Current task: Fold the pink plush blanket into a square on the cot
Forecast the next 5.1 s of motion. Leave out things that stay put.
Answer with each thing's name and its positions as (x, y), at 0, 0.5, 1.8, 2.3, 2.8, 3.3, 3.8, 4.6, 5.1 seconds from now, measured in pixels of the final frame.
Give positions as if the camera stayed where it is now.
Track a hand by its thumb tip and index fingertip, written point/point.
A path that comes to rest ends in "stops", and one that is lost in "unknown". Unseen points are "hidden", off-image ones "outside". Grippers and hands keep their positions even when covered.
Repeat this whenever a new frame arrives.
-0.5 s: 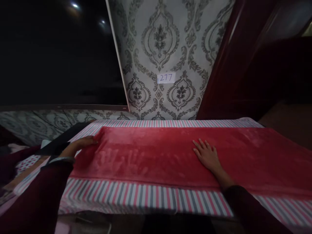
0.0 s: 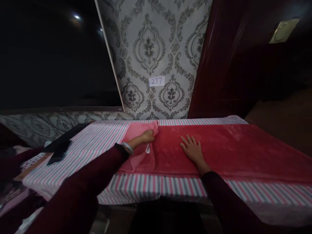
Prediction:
pink plush blanket: (202, 150) hidden (201, 151) (200, 151) (197, 150) stops
right hand: (182, 144)/(181, 137) (181, 143)/(181, 137) (176, 141)/(174, 136) (161, 137)/(161, 128) (161, 135)/(160, 128) (161, 142)/(162, 131) (153, 131)/(154, 124) (154, 134)/(158, 128) (155, 138)/(157, 132)

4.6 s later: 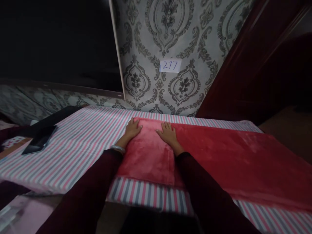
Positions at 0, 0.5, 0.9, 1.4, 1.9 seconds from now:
pink plush blanket: (206, 159) (207, 160) (216, 156) (177, 155) (177, 153)
left hand: (141, 126)/(138, 120) (135, 138)/(130, 138) (136, 111)/(135, 108) (100, 133)/(98, 136) (126, 133)/(126, 124)
right hand: (157, 130)/(162, 124) (159, 135)/(160, 128) (162, 129)/(162, 121) (130, 144)/(132, 134) (135, 146)/(136, 135)

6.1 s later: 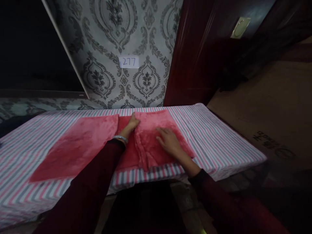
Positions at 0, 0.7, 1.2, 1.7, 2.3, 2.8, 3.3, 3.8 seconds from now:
right hand: (157, 137)/(155, 129) (166, 139)/(165, 132) (178, 155)/(174, 149) (176, 156)/(172, 147) (176, 156)/(172, 148) (175, 155)/(171, 147) (180, 147)/(177, 145) (177, 156)/(172, 150)

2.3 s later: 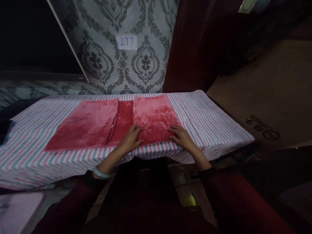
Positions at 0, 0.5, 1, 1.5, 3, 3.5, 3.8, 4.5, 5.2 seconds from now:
left hand: (142, 140)/(144, 131) (139, 128)/(141, 130) (143, 117)/(145, 119) (137, 129)/(144, 125) (139, 134)/(141, 134) (138, 134)/(137, 127) (138, 134)/(137, 127) (137, 135)/(138, 133) (135, 135)/(138, 127)
right hand: (170, 136)/(166, 130) (169, 135)/(166, 129) (173, 129)/(171, 127) (170, 135)/(166, 130) (144, 126)/(143, 119) (144, 121)/(142, 120) (143, 131)/(141, 121) (147, 131)/(145, 128) (143, 136)/(140, 132)

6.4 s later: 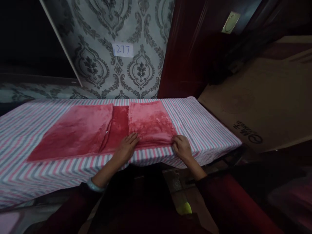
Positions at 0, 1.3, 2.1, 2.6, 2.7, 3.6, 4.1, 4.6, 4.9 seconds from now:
left hand: (132, 145)/(140, 139) (130, 145)/(137, 139) (131, 147)/(137, 140) (130, 149)/(135, 142) (131, 149)/(136, 142) (128, 152)/(135, 139) (106, 147)/(100, 137) (105, 148)/(103, 138) (101, 144)/(102, 136)
right hand: (174, 141)/(168, 139) (145, 142)/(139, 138) (128, 113)/(130, 109) (125, 108)/(127, 109) (124, 110)/(125, 107) (124, 117)/(125, 111) (123, 137)/(125, 127) (123, 137)/(125, 128) (120, 142)/(125, 131)

